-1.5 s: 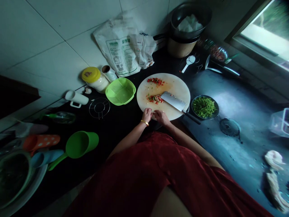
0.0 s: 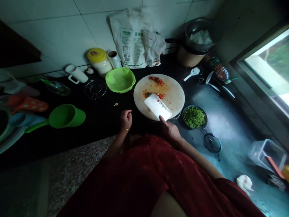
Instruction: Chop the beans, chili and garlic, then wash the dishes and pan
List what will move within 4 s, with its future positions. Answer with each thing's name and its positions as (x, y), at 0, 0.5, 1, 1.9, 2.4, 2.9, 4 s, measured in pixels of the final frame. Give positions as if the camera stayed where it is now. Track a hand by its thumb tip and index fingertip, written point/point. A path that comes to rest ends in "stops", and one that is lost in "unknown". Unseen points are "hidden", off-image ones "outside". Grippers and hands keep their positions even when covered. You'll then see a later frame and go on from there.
cleaver with black handle: (160, 110) (159, 115) (161, 114) (176, 99) stops
garlic clove: hidden hidden hidden (156, 107) (155, 104) (152, 106) (163, 110)
left hand: (130, 113)/(132, 111) (128, 117)/(130, 115) (134, 114)/(136, 113) (154, 107)/(153, 108) (154, 105)/(154, 108) (149, 103)/(152, 105) (162, 109)/(161, 110)
right hand: (164, 127)/(160, 118) (166, 129)/(161, 119) (169, 128)/(164, 118) (157, 108)/(156, 108) (155, 106)/(154, 104) (154, 106)/(153, 105) (174, 115)/(177, 107)

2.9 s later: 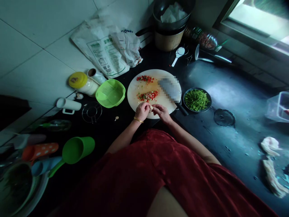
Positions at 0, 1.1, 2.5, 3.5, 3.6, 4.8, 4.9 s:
garlic clove: (151, 108) (163, 105) (162, 104) (152, 106) stops
left hand: (147, 106)/(150, 106) (162, 105)/(161, 107) (162, 105)/(162, 104) (149, 107)/(151, 107) stops
right hand: (153, 108)/(152, 107) (176, 106)/(176, 97) (167, 103)/(166, 102) (151, 107)/(151, 108) stops

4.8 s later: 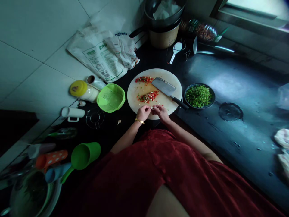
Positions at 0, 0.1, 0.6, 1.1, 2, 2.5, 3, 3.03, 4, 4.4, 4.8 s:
left hand: (150, 109)/(151, 109) (149, 109)/(150, 108) (153, 107)/(153, 108) (154, 110)/(158, 107) (154, 108)/(153, 107) (154, 108)/(152, 107) (154, 110)/(153, 109) (154, 110)/(154, 109) (146, 105)/(147, 109) (153, 113)/(154, 110) (151, 110)/(153, 107)
right hand: (154, 107)/(153, 108) (153, 107)/(153, 108) (153, 108)/(154, 107) (156, 109)/(156, 110) (155, 108)/(156, 111) (155, 108)/(155, 111) (155, 110)/(157, 110) (155, 110)/(157, 110) (158, 110)/(160, 111) (160, 114)/(160, 113) (152, 108)/(154, 110)

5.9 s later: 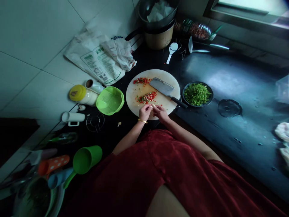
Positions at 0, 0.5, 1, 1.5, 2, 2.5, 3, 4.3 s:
garlic clove: (153, 106) (159, 104) (153, 106) (153, 107) (152, 109) (152, 108) (152, 106) (153, 108)
right hand: (153, 106)/(154, 109) (158, 104)/(159, 105) (154, 106)/(155, 110) (153, 107)/(154, 111) (153, 111)/(155, 112) (152, 107)/(154, 111) (152, 106)/(153, 110) (153, 110)/(155, 111)

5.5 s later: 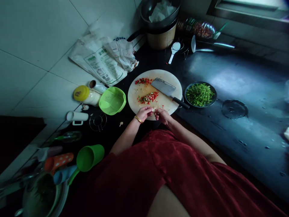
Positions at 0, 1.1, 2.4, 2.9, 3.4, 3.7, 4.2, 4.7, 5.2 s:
garlic clove: (154, 110) (152, 108) (150, 110) (150, 110) hidden hidden hidden hidden (145, 107)
right hand: (154, 111)/(156, 111) (160, 110)/(162, 109) (151, 111)/(153, 111) (153, 108)/(155, 112) (158, 111)/(161, 111) (155, 110)/(156, 110) (152, 109)/(154, 110) (154, 109)/(155, 111) (153, 111)/(156, 114)

